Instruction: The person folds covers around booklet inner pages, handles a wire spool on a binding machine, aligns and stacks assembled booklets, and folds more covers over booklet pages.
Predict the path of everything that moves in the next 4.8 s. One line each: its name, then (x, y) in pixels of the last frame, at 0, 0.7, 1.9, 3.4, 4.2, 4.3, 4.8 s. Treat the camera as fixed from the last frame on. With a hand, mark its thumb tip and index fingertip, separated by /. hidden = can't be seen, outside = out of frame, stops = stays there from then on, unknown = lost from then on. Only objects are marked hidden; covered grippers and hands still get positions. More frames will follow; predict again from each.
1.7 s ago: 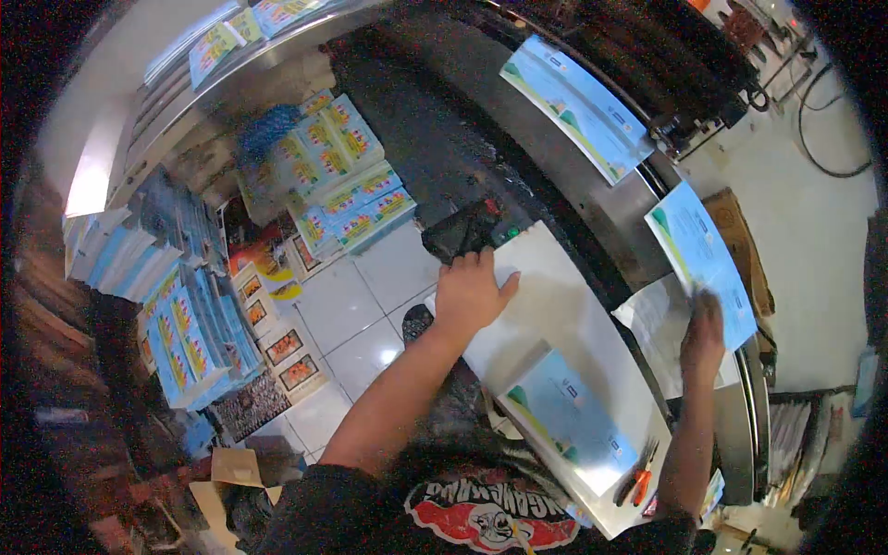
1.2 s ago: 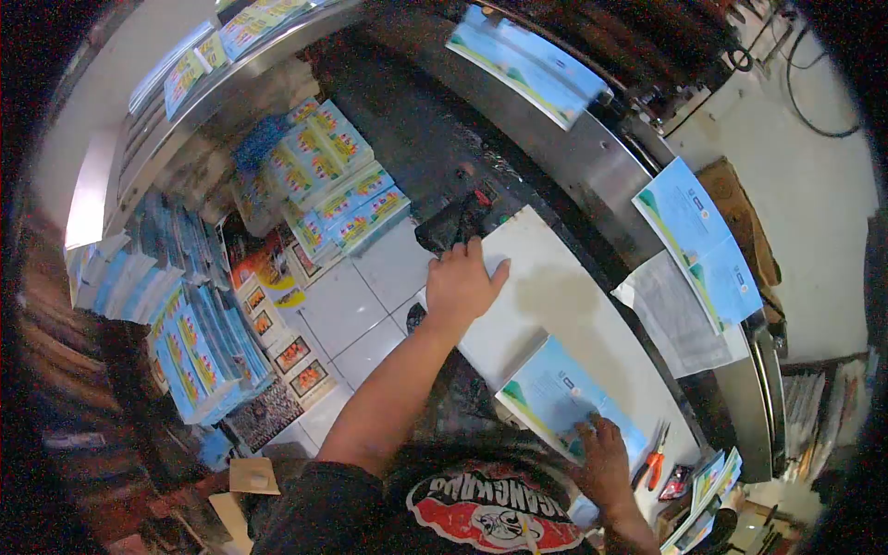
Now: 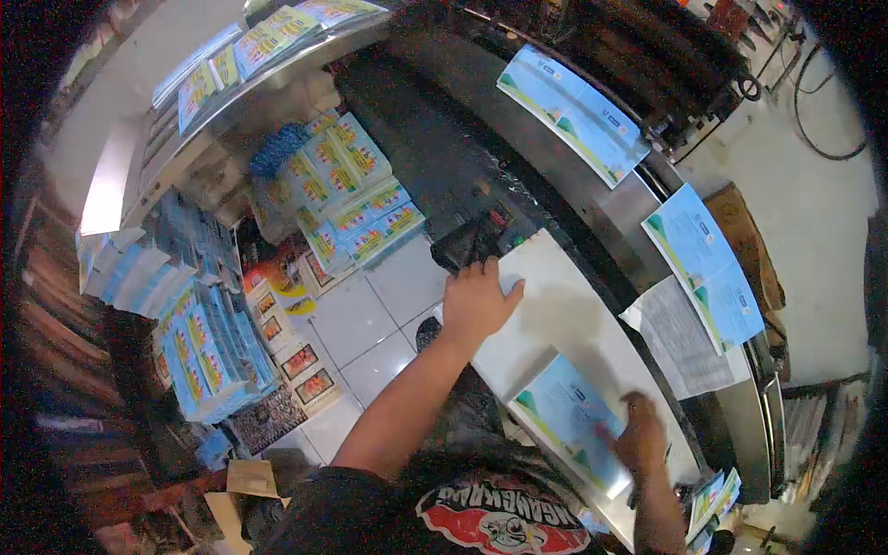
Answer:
blue-covered booklet: (570, 420) (635, 386) (557, 116) stops
blue-covered booklet: hidden (565, 426) (576, 420) (713, 251) stops
left hand: (519, 286)/(491, 268) (519, 285)/(491, 263) (524, 287)/(493, 264) (376, 258)/(378, 248) outside outside outside
right hand: (604, 431)/(627, 399) (700, 406)/(699, 389) (618, 454)/(627, 437) (690, 387)/(707, 365) outside outside outside

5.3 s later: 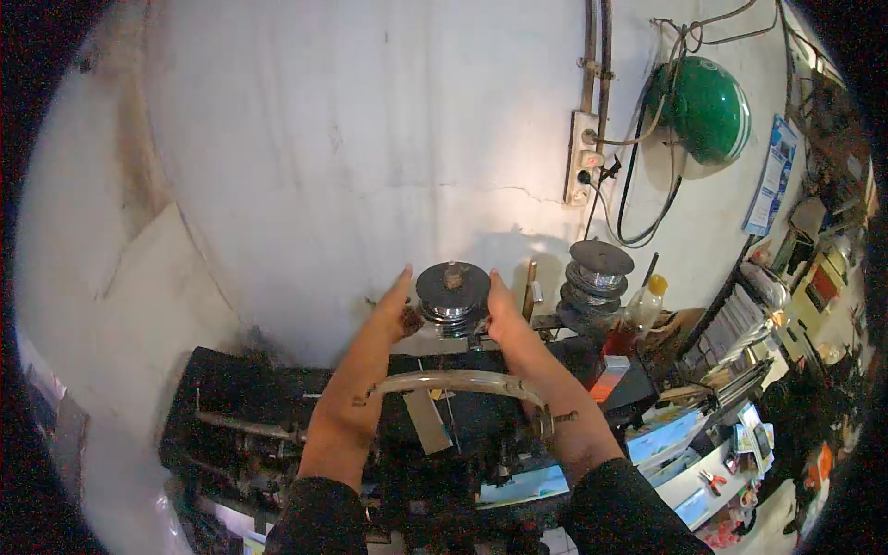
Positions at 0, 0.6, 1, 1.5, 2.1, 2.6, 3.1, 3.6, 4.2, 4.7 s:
left hand: (408, 267)/(411, 296) (421, 262)/(425, 272) (423, 270)/(422, 283) (414, 266)/(431, 288) (416, 290)/(425, 306) (420, 325)/(420, 326) (411, 274)/(416, 282) (420, 268)/(423, 287) (454, 257)/(445, 276) (451, 260)/(448, 278)
right hand: (494, 267)/(475, 287) (489, 270)/(462, 273) (486, 265)/(471, 269) (492, 279)/(475, 285) (492, 287)/(479, 301) (471, 320)/(469, 314) (493, 286)/(469, 296) (492, 268)/(464, 272) (505, 276)/(466, 285) (499, 263)/(458, 275)

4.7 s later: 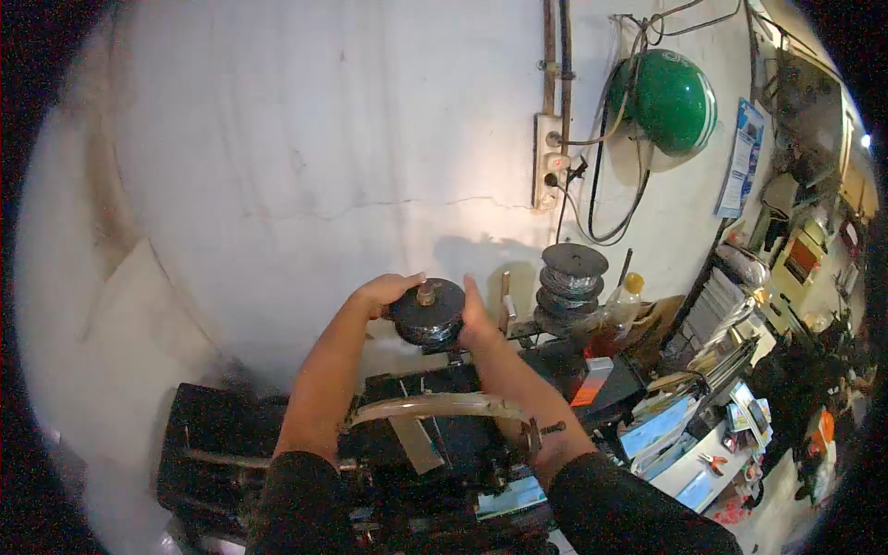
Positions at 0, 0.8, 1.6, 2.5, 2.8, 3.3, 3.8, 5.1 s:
left hand: (423, 276)/(422, 294) (405, 313)/(409, 312) (376, 297)/(377, 304) (387, 308)/(395, 314) (384, 301)/(397, 312) (399, 302)/(406, 315) (385, 296)/(384, 311) outside/(499, 546)
right hand: (471, 275)/(431, 290) (483, 283)/(456, 297) (464, 264)/(439, 282) (459, 271)/(437, 285) (457, 294)/(441, 300) (452, 301)/(457, 309) (612, 390)/(586, 374) (759, 517)/(766, 497)

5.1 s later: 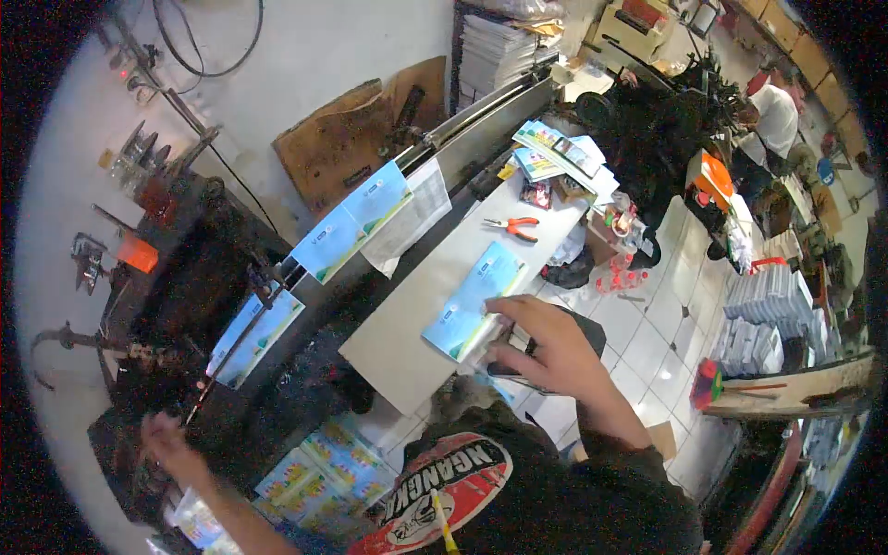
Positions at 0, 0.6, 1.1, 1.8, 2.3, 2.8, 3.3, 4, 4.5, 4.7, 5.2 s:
blue-covered booklet: (475, 300) (475, 300) (475, 300) (484, 288) (487, 296) (477, 290) (469, 286) (466, 294) (469, 296) (470, 292) (303, 163)
left hand: (165, 428)/(152, 418) (350, 453)/(343, 448) (371, 392)/(361, 395) (383, 396)/(363, 399) (394, 374)/(375, 393) (513, 308)/(491, 303) (513, 310)/(494, 300) (513, 322)/(492, 304) (511, 319)/(491, 310) (490, 324)/(468, 317) (404, 356)/(382, 373)
right hand: (499, 352)/(494, 310) (524, 327)/(507, 291) (501, 240)/(489, 228) (521, 295)/(493, 271) (523, 299)/(504, 285) (470, 256)/(455, 252) (461, 254)/(443, 249) (459, 255)/(442, 250) (463, 253)/(446, 245) (468, 256)/(451, 247) (385, 155)/(363, 149)

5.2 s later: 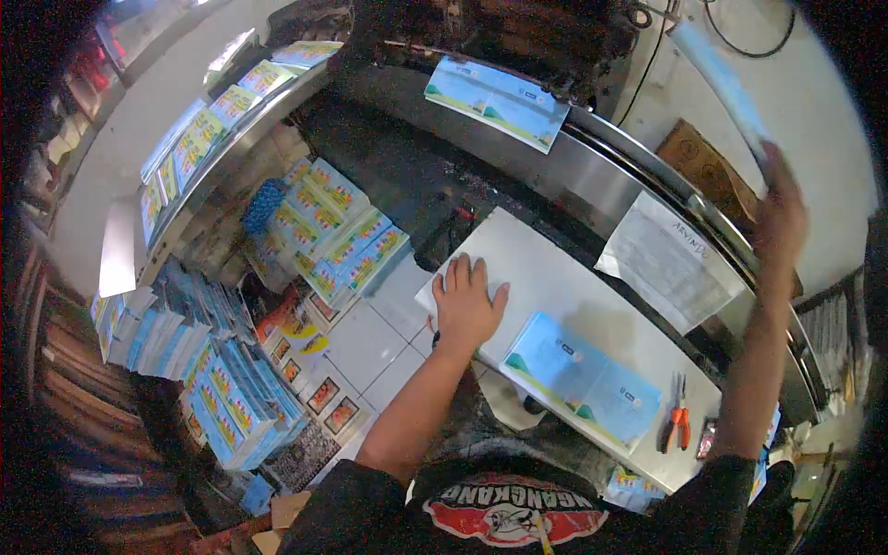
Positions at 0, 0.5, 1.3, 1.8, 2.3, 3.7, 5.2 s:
blue-covered booklet: (721, 86) (497, 100) (497, 100) (497, 100) (497, 100) hidden hidden
blue-covered booklet: (583, 379) (582, 375) (722, 131) (650, 183) (650, 183) (650, 183) hidden
blue-covered booklet: hidden hidden (578, 363) (574, 357) (571, 371) (569, 131) (476, 90)
left hand: (504, 288)/(477, 260) (504, 287)/(481, 260) (501, 279)/(479, 253) (502, 279)/(481, 252) (504, 278)/(482, 253) (502, 274)/(481, 251) (440, 85)/(442, 87)
right hand: (772, 181)/(768, 147) (577, 429)/(594, 388) (773, 181)/(772, 148) (592, 376)/(606, 341) (581, 424)/(588, 384) (581, 307)/(590, 278) (569, 300)/(587, 269)

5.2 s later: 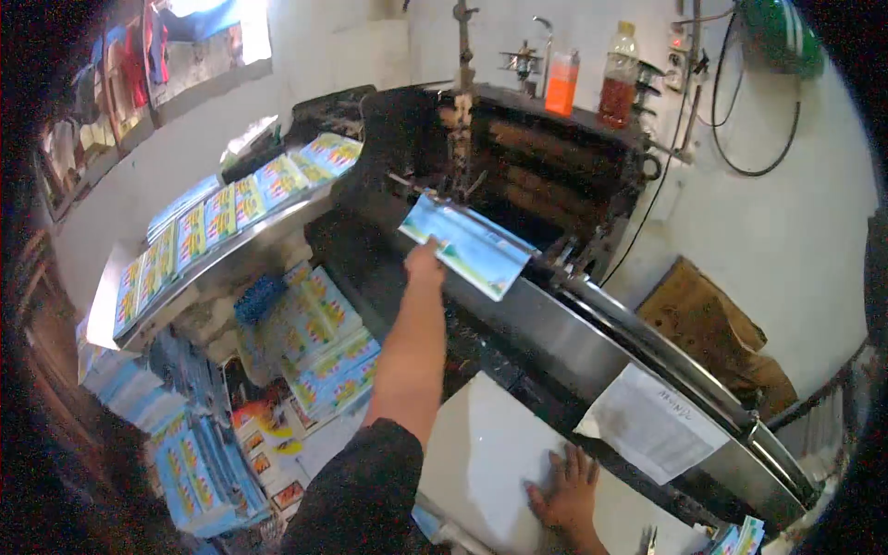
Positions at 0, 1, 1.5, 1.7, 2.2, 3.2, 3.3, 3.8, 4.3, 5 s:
blue-covered booklet: (468, 246) (425, 527) outside outside outside (246, 308) (246, 291) (278, 150) (195, 137) (105, 176)
booklet with colorful cartoon cover: hidden hidden hidden hidden hidden (131, 277) (143, 264) (157, 272) (114, 240) (121, 196)
left hand: (432, 234)/(435, 234) (362, 497)/(356, 462) outside/(378, 554) outside (331, 539)/(342, 532) (146, 288)/(137, 291) (159, 285)/(147, 282) (146, 278)/(138, 294) (104, 245)/(101, 254) (106, 225)/(109, 226)
right hand: (534, 485)/(560, 454) (523, 524)/(589, 486) outside/(601, 539) outside/(594, 537) (583, 523)/(580, 507) (266, 343)/(283, 340) (252, 327)/(275, 329) (291, 178)/(313, 175) (201, 160)/(215, 158) (108, 256)/(114, 231)

